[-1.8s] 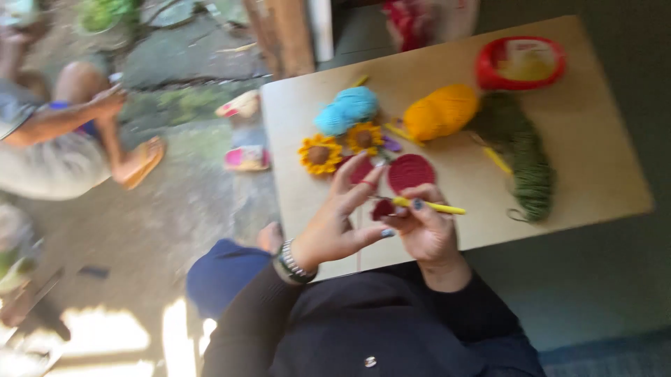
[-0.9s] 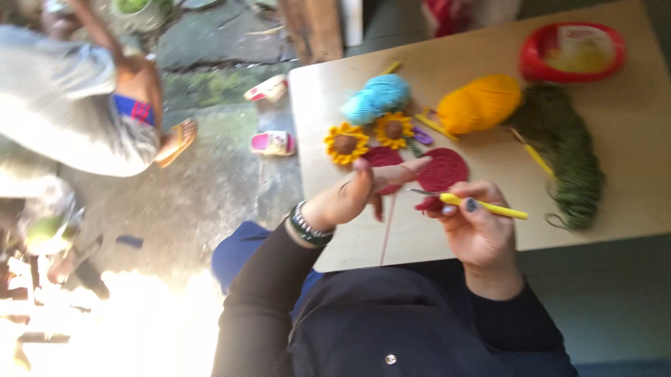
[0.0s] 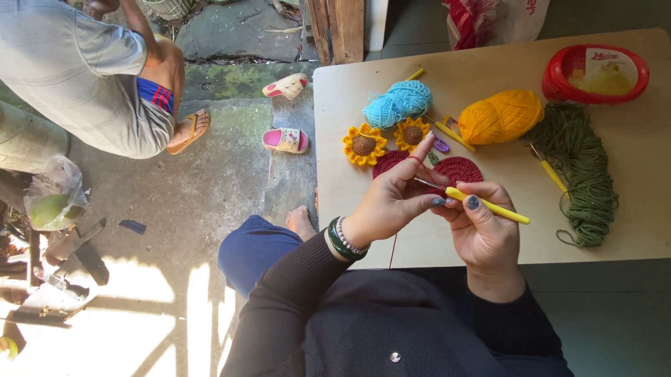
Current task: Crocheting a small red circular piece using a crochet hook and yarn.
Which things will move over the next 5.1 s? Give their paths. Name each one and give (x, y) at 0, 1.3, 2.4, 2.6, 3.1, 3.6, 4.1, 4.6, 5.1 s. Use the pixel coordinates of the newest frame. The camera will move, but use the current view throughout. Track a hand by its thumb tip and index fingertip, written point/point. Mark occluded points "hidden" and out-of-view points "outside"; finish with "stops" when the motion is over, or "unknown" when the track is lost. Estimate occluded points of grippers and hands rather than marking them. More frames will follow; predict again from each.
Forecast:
yellow-handled crochet hook: (478, 202) (468, 199) (453, 200) (449, 200) (448, 195) (445, 198) (443, 209) (442, 217) (470, 230)
small red crochet piece with trailing yarn: (438, 197) (426, 201) (408, 204) (405, 207) (407, 201) (397, 200) (401, 204) (406, 204) (406, 213)
left hand: (443, 201)/(435, 140) (433, 202)/(434, 151) (412, 208)/(412, 161) (413, 205)/(409, 163) (399, 201)/(406, 167) (408, 205)/(406, 166) (415, 205)/(406, 161) (412, 198)/(390, 154) (417, 222)/(400, 165)
right hand: (472, 197)/(465, 183) (462, 193)/(454, 183) (447, 195)/(435, 187) (443, 193)/(432, 187) (443, 187)/(433, 182) (440, 191)/(429, 185) (442, 205)/(429, 193) (442, 216)/(434, 200) (458, 233)/(450, 223)

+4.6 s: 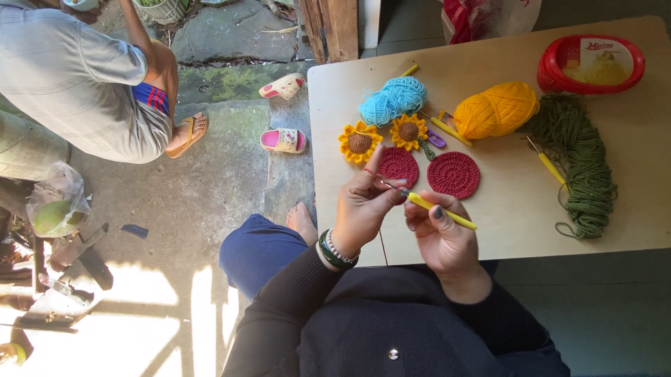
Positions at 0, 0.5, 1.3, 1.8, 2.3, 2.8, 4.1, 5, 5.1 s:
yellow-handled crochet hook: (434, 208) (460, 220) (456, 214) (448, 214) (450, 223) (448, 219) (475, 221) (451, 218) (448, 218)
small red crochet piece with trailing yarn: (398, 196) (398, 205) (402, 214) (402, 205) (406, 211) (405, 202) (407, 226) (403, 207) (404, 205)
left hand: (404, 190)/(381, 147) (409, 213)/(391, 158) (419, 218)/(382, 150) (413, 207)/(373, 149) (418, 213)/(385, 151) (412, 204)/(377, 153) (417, 232)/(422, 187) (414, 209)/(402, 163) (413, 204)/(398, 163)
right hand: (434, 207)/(426, 191) (449, 223)/(442, 213) (456, 209)/(439, 207) (447, 211)/(435, 201) (448, 228)/(441, 211) (447, 222)/(440, 206) (468, 227)/(453, 224) (447, 215)/(440, 201) (446, 216)/(440, 202)

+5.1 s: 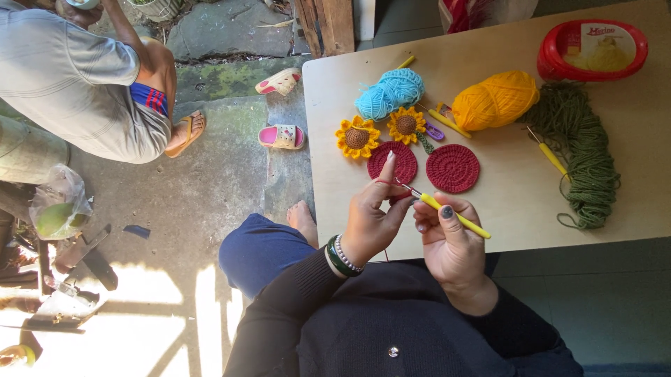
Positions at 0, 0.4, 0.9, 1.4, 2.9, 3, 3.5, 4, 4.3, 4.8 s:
yellow-handled crochet hook: (447, 212) (457, 222) (476, 229) (486, 235) (457, 215) (459, 216) (464, 227) (462, 230) (460, 218) (453, 209)
small red crochet piece with trailing yarn: (402, 199) (407, 215) (403, 222) (401, 230) (409, 218) (409, 218) (414, 222) (413, 215) (416, 210) (409, 207)
left hand: (410, 198)/(394, 157) (416, 215)/(406, 163) (416, 232)/(416, 173) (412, 244)/(431, 199) (419, 230)/(421, 178) (420, 231)/(419, 176) (421, 229)/(427, 186) (425, 229)/(424, 176) (426, 219)/(425, 188) (417, 210)/(416, 169)
right hand: (444, 210)/(438, 195) (452, 230)/(445, 218) (461, 234)/(456, 231) (479, 244)/(464, 242) (459, 211)/(444, 202) (460, 211)/(445, 203) (457, 222)/(446, 211) (457, 224)/(445, 213) (458, 214)/(447, 204) (456, 205)/(445, 196)

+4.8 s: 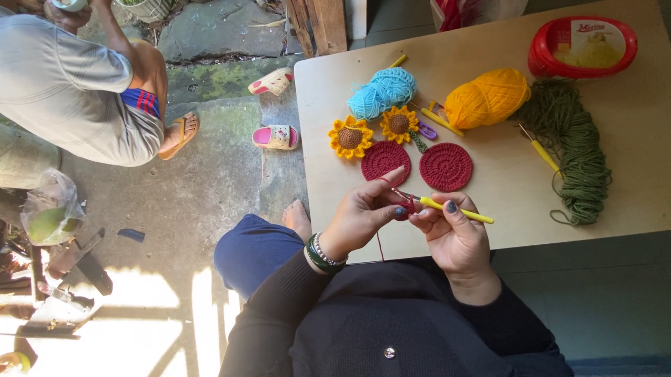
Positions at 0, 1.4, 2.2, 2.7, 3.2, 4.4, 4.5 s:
yellow-handled crochet hook: (448, 208) (441, 220) (446, 201) (464, 200) (454, 200) (439, 202) (439, 202)
left hand: (411, 210)/(410, 169) (410, 221)/(397, 157) (415, 226)/(410, 171) (409, 225)/(413, 184) (407, 223)/(411, 185) (393, 206)/(384, 161) (392, 205)/(384, 160)
right hand: (450, 204)/(439, 196) (434, 218)/(426, 201) (455, 202)/(439, 192) (465, 205)/(447, 198) (453, 200)/(439, 195) (440, 200)/(429, 188) (440, 200)/(430, 188)

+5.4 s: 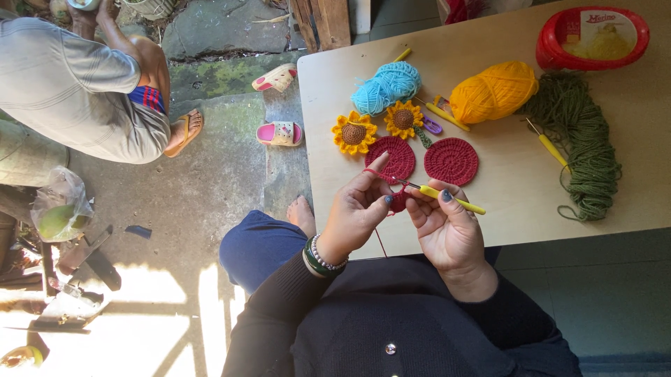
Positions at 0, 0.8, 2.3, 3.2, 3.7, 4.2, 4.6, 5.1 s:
yellow-handled crochet hook: (443, 197) (443, 199) (471, 203) (441, 232) (424, 237) (457, 242) (451, 205) (438, 203)
small red crochet piece with trailing yarn: (398, 200) (397, 201) (406, 220) (394, 204) (402, 212) (401, 206) (401, 211) (400, 201)
left hand: (390, 200)/(388, 154) (391, 199)/(391, 158) (405, 222)/(413, 180) (399, 206)/(404, 169) (400, 214)/(406, 175) (398, 207)/(408, 202) (403, 214)/(417, 182) (411, 210)/(409, 183)
right hand: (445, 194)/(435, 181) (442, 196)/(432, 182) (464, 203)/(448, 202) (426, 219)/(419, 210) (410, 234)/(407, 225) (437, 239)/(432, 228) (452, 200)/(438, 196) (437, 197)/(423, 190)

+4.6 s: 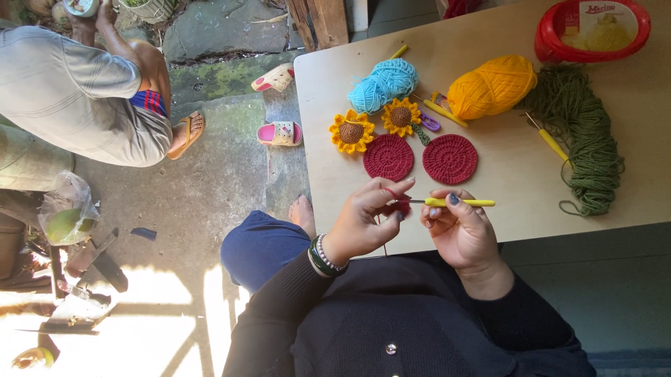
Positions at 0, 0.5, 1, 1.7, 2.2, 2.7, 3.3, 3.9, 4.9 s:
yellow-handled crochet hook: (449, 202) (435, 200) (438, 194) (433, 195) (434, 192) (437, 193) (434, 194) (439, 188) (472, 215)
small red crochet piece with trailing yarn: (397, 209) (396, 199) (400, 196) (396, 199) (397, 197) (399, 196) (395, 192) (398, 178) (397, 209)
left hand: (400, 212)/(412, 180) (408, 207)/(405, 181) (404, 202)/(396, 170) (403, 205)/(395, 165) (404, 205)/(391, 161) (404, 203)/(402, 175) (398, 196)/(388, 156) (400, 178)/(375, 126) (402, 216)/(396, 155)
right hand: (449, 197)/(435, 193) (434, 194)/(420, 187) (436, 190)/(424, 182) (430, 190)/(417, 186) (431, 186)/(418, 184) (437, 187)/(423, 182) (434, 191)/(421, 179) (439, 183)/(427, 169) (454, 223)/(444, 215)

